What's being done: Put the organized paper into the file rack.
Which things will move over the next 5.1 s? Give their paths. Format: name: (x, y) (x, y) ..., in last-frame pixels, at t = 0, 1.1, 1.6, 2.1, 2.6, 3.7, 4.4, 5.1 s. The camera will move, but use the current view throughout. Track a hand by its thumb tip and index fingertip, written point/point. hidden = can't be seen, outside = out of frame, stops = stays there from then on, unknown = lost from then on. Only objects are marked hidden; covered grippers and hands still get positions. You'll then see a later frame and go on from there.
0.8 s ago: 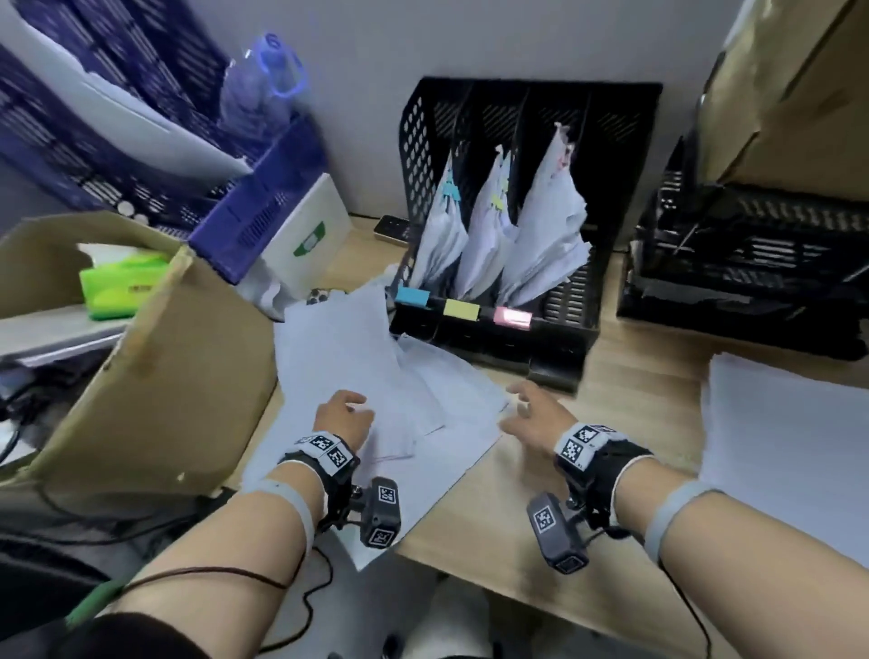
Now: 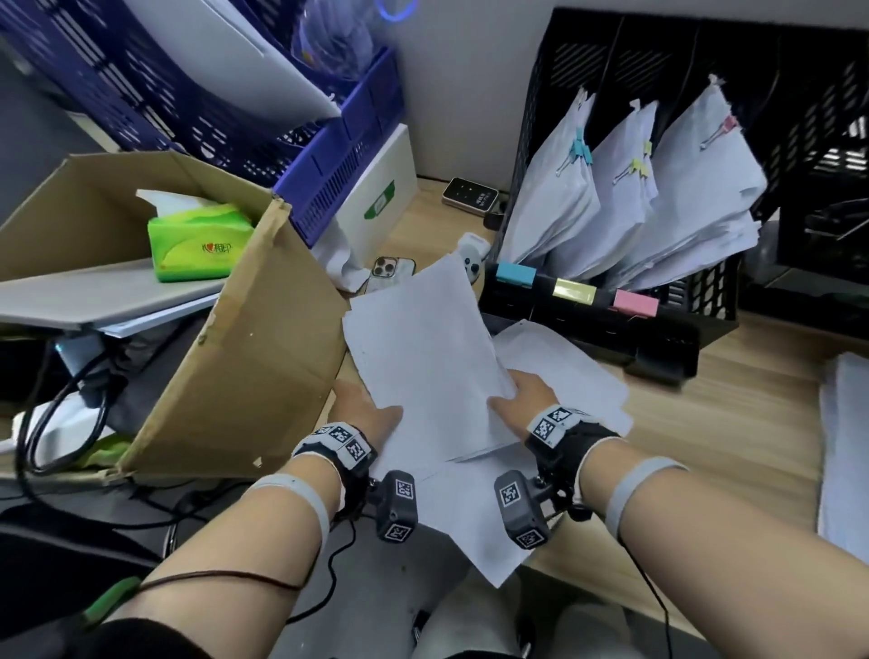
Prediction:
loose white paper sheets: (434, 374) (532, 447) (499, 429) (555, 287) (610, 334) outside outside outside
thick stack of white paper: (849, 455) (849, 455) (849, 455) (849, 455) (849, 455) hidden hidden outside
left hand: (396, 410)/(364, 396) (446, 401)/(419, 368) (436, 411)/(445, 388) (488, 316)/(483, 284) (541, 314)/(547, 281) outside outside/(867, 429) outside
right hand: (494, 398)/(493, 390) (613, 476)/(608, 487) (556, 459)/(583, 443) (625, 348)/(631, 308) (676, 377)/(696, 329) outside outside outside

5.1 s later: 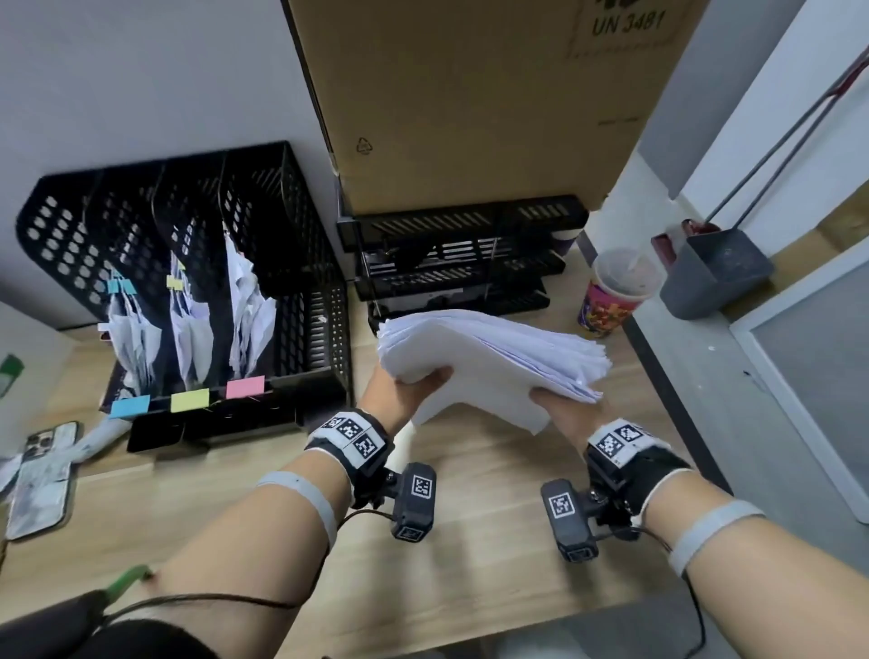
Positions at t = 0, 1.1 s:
loose white paper sheets: (482, 374) (260, 281)
thick stack of white paper: (500, 347) (238, 263)
left hand: (452, 361)/(435, 341) (248, 311)/(241, 273)
right hand: (538, 392)/(536, 376) (319, 303)/(308, 321)

